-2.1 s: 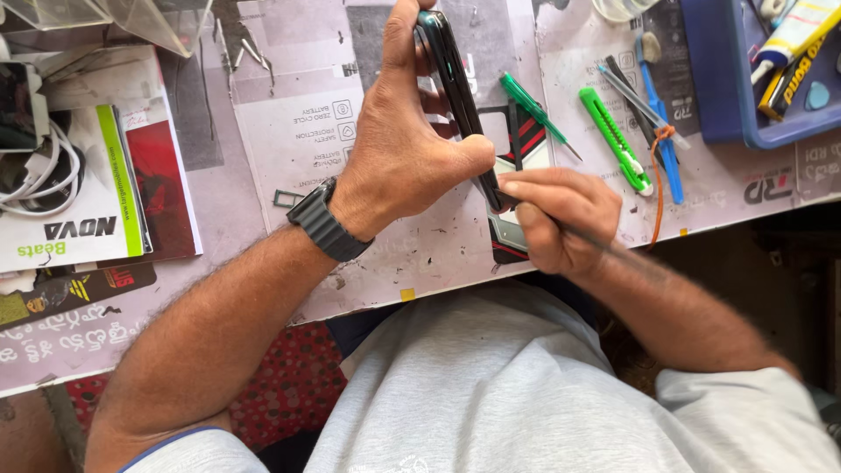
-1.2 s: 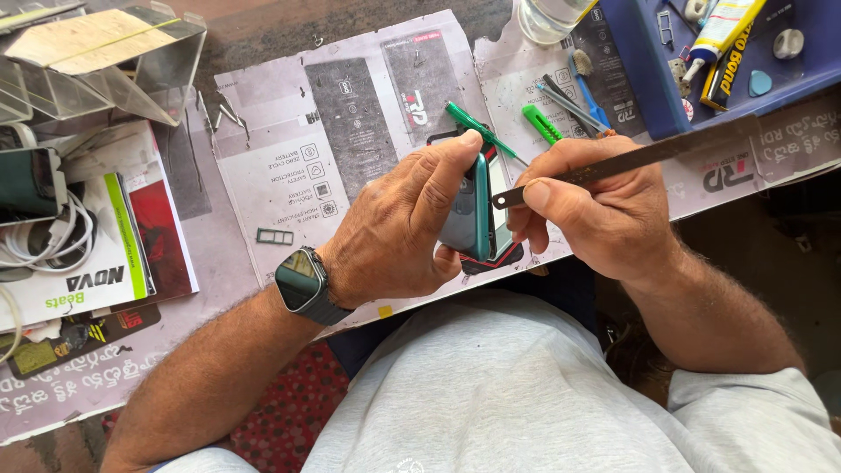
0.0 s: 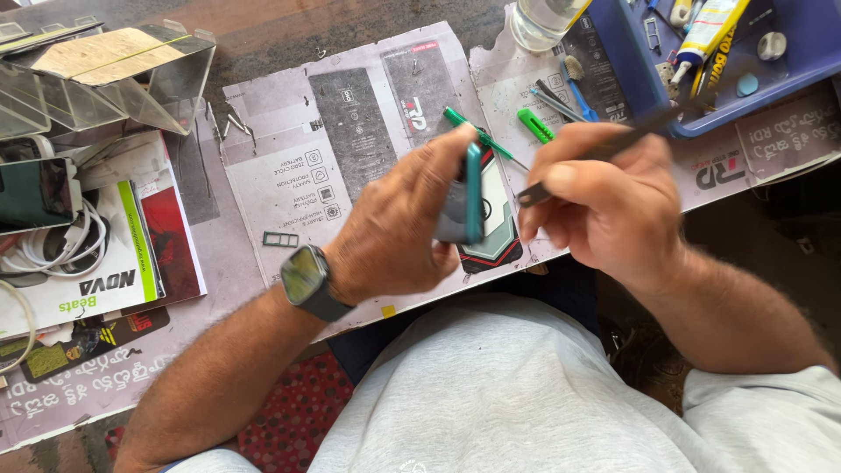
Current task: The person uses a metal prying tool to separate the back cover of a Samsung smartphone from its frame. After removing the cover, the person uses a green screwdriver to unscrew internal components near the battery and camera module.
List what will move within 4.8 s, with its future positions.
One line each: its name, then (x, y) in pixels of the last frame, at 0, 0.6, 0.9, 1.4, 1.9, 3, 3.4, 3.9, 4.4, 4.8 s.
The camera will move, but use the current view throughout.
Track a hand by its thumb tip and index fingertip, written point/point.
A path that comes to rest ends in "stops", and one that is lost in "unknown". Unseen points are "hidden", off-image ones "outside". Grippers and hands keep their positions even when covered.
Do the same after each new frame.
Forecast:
teal Samsung smartphone: (463, 197) (440, 191) (441, 192) (438, 191) (436, 194) (408, 146) (428, 168) (446, 179) (436, 189) (436, 205)
flat metal prying blade: (624, 141) (599, 150) (601, 142) (605, 177) (621, 155) (478, 191) (528, 169) (537, 170) (525, 192) (533, 215)
left hand: (446, 231)/(461, 127) (416, 240)/(457, 125) (416, 241)/(468, 133) (404, 236)/(462, 131) (402, 236)/(463, 123) (424, 215)/(396, 77) (437, 230)/(430, 85) (438, 236)/(440, 98) (449, 255)/(443, 128) (435, 247)/(450, 154)
right hand: (564, 171)/(547, 187) (499, 192)/(497, 162) (510, 182)/(507, 152) (498, 193)/(499, 170) (511, 167)/(514, 155) (428, 240)/(430, 139) (451, 228)/(470, 93) (448, 229)/(445, 113) (440, 231)/(438, 133) (442, 247)/(435, 154)

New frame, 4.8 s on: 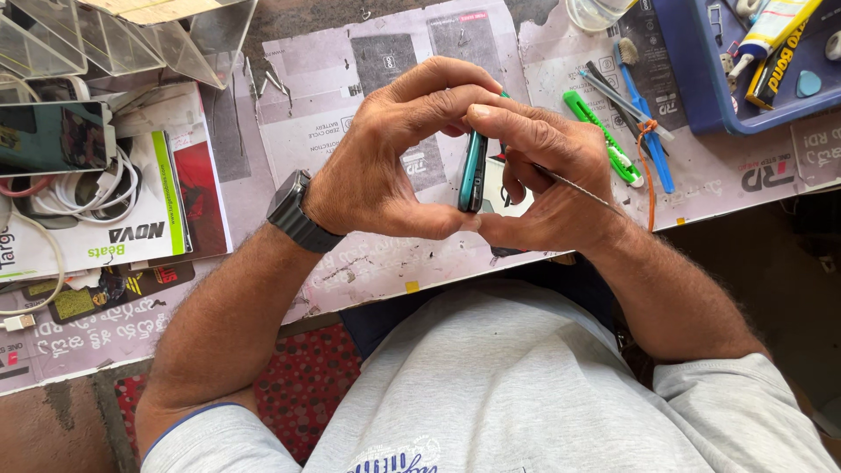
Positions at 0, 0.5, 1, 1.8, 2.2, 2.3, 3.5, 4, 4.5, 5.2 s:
teal Samsung smartphone: (473, 168) (471, 166) (462, 170) (462, 189) (463, 192) (461, 194) (456, 197) (456, 194) (463, 191) (447, 180)
flat metal prying blade: (572, 185) (572, 193) (599, 157) (609, 225) (617, 207) (611, 208) (611, 140) (596, 227) (601, 194) (594, 154)
left hand: (467, 211)/(495, 114) (463, 207)/(495, 107) (440, 220)/(493, 127) (438, 234)/(498, 156) (440, 237)/(501, 161) (440, 236)/(507, 159) (442, 244)/(509, 162) (440, 239)/(506, 155) (449, 242)/(510, 157) (433, 215)/(486, 145)
right hand: (470, 215)/(480, 112) (467, 209)/(482, 109) (546, 181)/(514, 164) (523, 216)/(518, 197) (531, 219)/(511, 198) (529, 222)/(501, 203) (506, 200)/(520, 181) (504, 226)/(503, 205) (489, 202)/(505, 188) (476, 176)/(499, 159)

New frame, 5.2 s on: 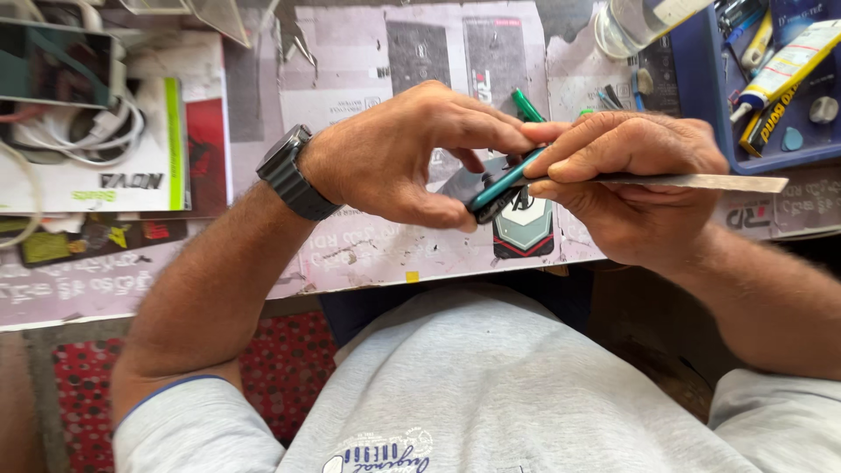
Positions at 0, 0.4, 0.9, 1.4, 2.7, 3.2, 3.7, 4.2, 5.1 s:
teal Samsung smartphone: (497, 184) (494, 165) (473, 149) (471, 142) (493, 135) (497, 138) (505, 131) (503, 129) (489, 113)
flat metal prying blade: (657, 180) (646, 181) (611, 187) (590, 143) (604, 106) (601, 103) (602, 106) (634, 146) (501, 260)
left hand: (471, 217)/(539, 157) (463, 192)/(477, 162) (504, 181)/(476, 143) (501, 158)/(468, 115) (515, 168)/(509, 86) (509, 178)/(501, 97) (511, 169)/(499, 95) (509, 164)/(495, 97) (511, 146)/(482, 85)
right hand: (532, 184)/(560, 171) (531, 166)/(563, 158) (505, 162)/(538, 163) (494, 126)/(524, 139) (535, 107)/(531, 98) (529, 131)/(522, 109) (529, 117)/(525, 101) (553, 122)/(565, 115) (501, 167)/(490, 145)

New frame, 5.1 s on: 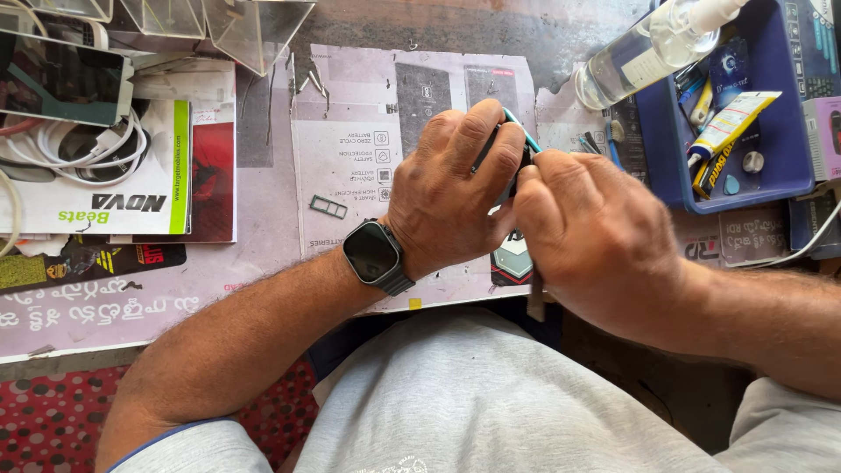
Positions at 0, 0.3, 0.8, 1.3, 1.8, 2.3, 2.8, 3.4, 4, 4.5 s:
teal Samsung smartphone: (516, 147) (525, 159) (531, 161) (537, 160) (530, 156) (530, 154) (536, 160) (523, 168) (517, 166) (508, 149)
flat metal prying blade: (536, 286) (614, 204) (652, 160) (656, 171) (604, 290) (598, 265) (577, 306) (594, 256) (581, 297) (493, 290)
left hand: (527, 178)/(521, 122) (522, 189)/(524, 126) (527, 188)/(527, 130) (524, 185)/(529, 127) (524, 186)/(525, 124) (526, 185)/(525, 118) (530, 182)/(529, 122) (519, 194)/(515, 130) (521, 208)/(525, 148) (535, 198)/(519, 136)
right hand: (533, 199)/(531, 179) (554, 174)/(560, 163) (578, 172)/(578, 160) (580, 161)/(580, 154) (555, 194)/(566, 181) (556, 198)/(563, 175) (560, 202)/(561, 188) (543, 204)/(549, 183) (542, 221)/(556, 210) (526, 214)/(530, 215)

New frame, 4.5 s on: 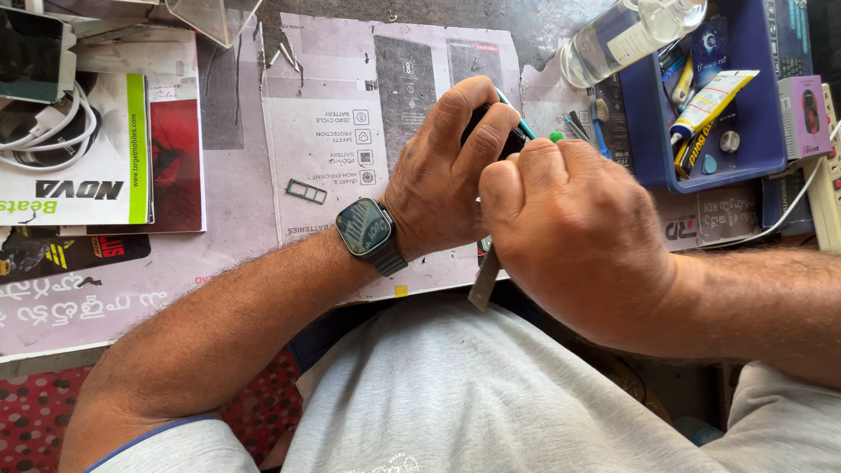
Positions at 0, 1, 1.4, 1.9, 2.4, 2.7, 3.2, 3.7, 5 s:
teal Samsung smartphone: (502, 125) (513, 147) (509, 144) (509, 142) (504, 138) (506, 144) (504, 144) (502, 149) (459, 125)
flat metal prying blade: (488, 273) (647, 192) (649, 239) (621, 238) (560, 267) (622, 245) (558, 271) (644, 166) (608, 209)
left hand: (528, 177)/(515, 110) (521, 189)/(520, 128) (518, 184)/(516, 125) (520, 181)/(515, 120) (518, 179)/(510, 118) (522, 177)/(508, 120) (518, 176)/(510, 124) (520, 177)/(511, 133) (486, 118)/(453, 53)
right hand: (522, 193)/(527, 195) (557, 162)/(566, 151) (576, 179)/(602, 182) (557, 179)/(580, 177) (526, 186)/(539, 179) (547, 179)/(560, 170) (538, 196)/(553, 192) (567, 156)/(577, 149) (543, 186)/(560, 179)

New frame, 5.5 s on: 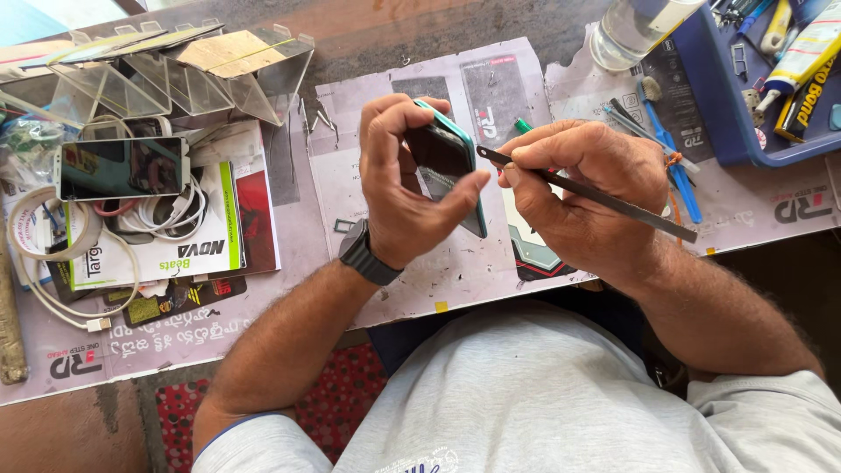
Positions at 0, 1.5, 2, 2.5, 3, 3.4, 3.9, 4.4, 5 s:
teal Samsung smartphone: (447, 158) (479, 177) (478, 178) (466, 158) (454, 153) (461, 162) (454, 155) (447, 150) (421, 146)
flat metal prying blade: (586, 193) (618, 194) (622, 194) (603, 243) (582, 216) (551, 250) (565, 222) (563, 202) (527, 213)
left hand: (484, 174)/(431, 113) (519, 194)/(476, 143) (515, 202)/(473, 152) (503, 181)/(459, 128) (496, 178)/(446, 122) (505, 177)/(451, 132) (496, 177)/(445, 124) (480, 162)/(434, 108) (450, 144)/(403, 105)
right hand: (507, 167)/(531, 157) (533, 189)/(539, 176) (532, 195)/(544, 183) (534, 197)/(559, 198) (517, 182)/(538, 179) (516, 191)/(529, 193) (503, 183)/(520, 180) (501, 174)/(524, 167) (477, 182)/(494, 181)

